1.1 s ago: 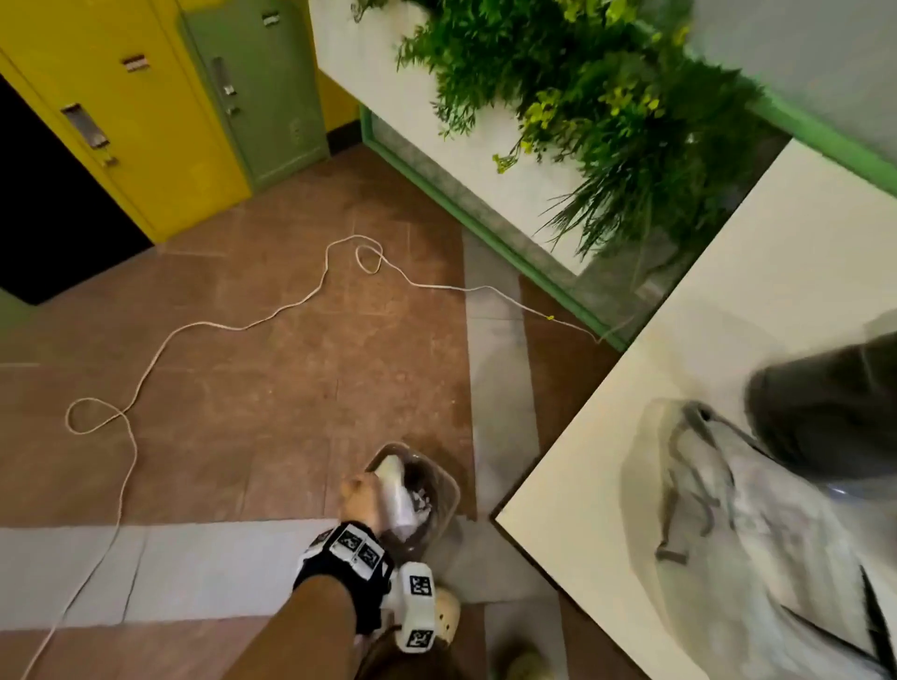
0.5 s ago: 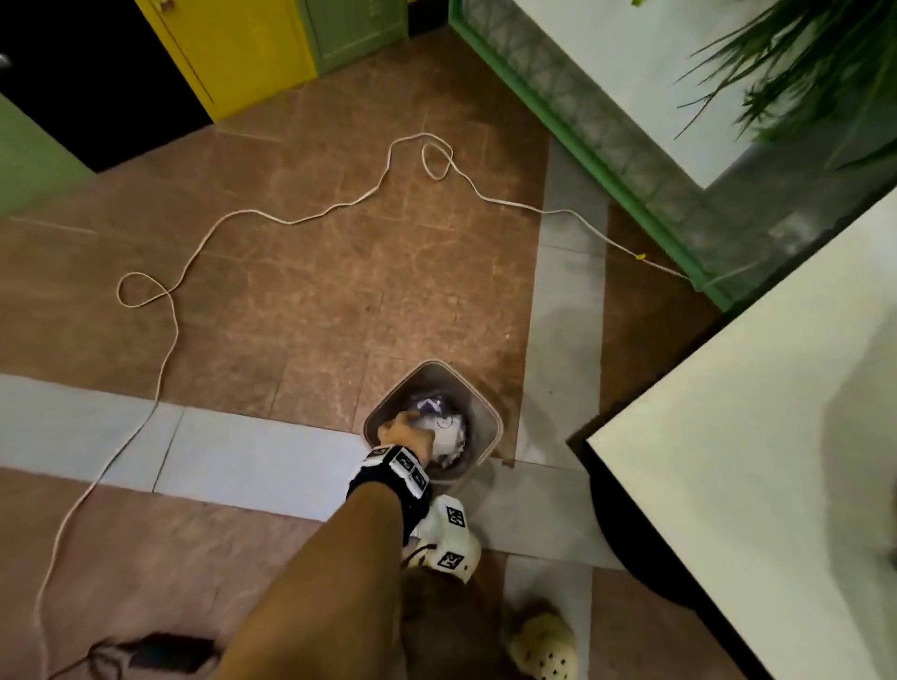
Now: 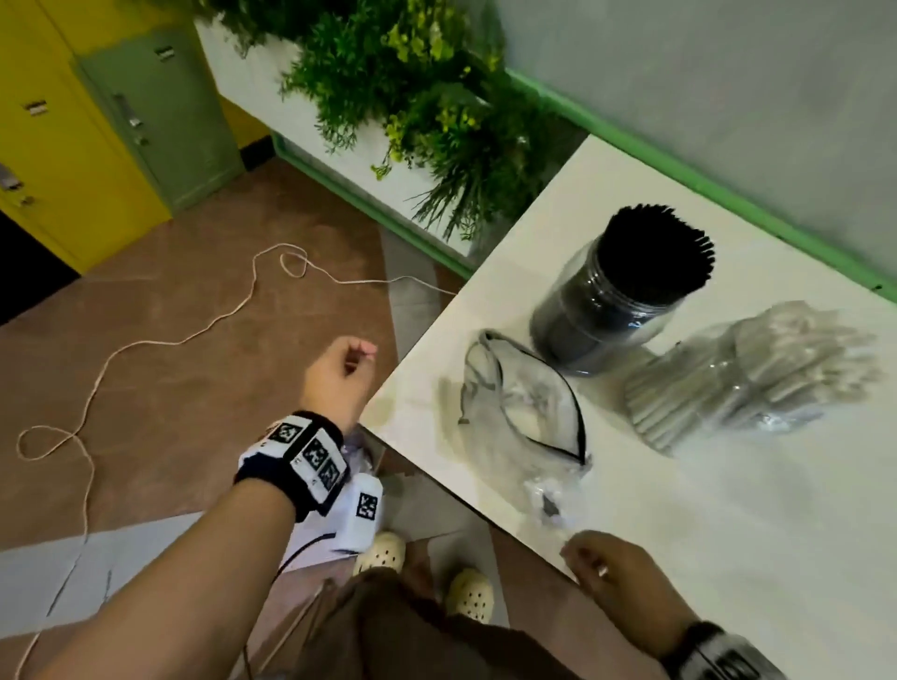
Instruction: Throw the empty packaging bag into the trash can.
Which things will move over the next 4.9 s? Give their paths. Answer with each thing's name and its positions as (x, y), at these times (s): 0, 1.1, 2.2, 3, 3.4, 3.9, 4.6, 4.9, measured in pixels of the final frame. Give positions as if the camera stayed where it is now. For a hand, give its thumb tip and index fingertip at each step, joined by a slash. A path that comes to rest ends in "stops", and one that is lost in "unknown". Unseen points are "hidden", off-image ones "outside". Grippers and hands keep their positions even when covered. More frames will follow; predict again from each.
translucent packaging bag with black zipper and lettering: (521, 425) (596, 421) (547, 424) (530, 440) (557, 461) (560, 474) (528, 465) (528, 441)

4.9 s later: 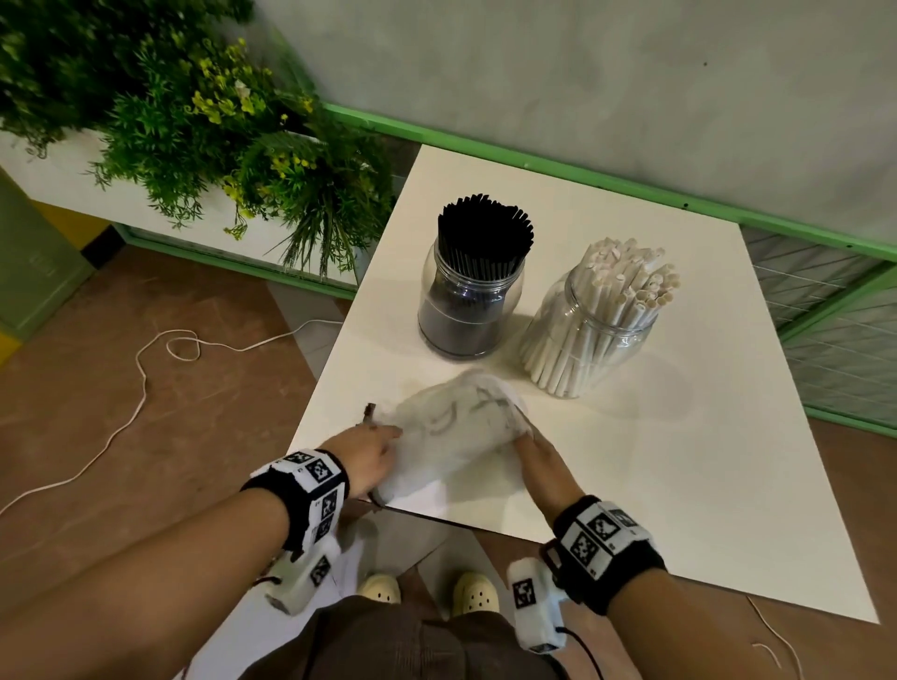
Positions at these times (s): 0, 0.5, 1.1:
translucent packaging bag with black zipper and lettering: (446, 435) (437, 371) (452, 438)
left hand: (393, 453)/(403, 430) (456, 364)/(441, 340) (426, 398)/(449, 373)
right hand: (513, 422)/(499, 405) (488, 403)/(519, 346) (444, 444)/(459, 415)

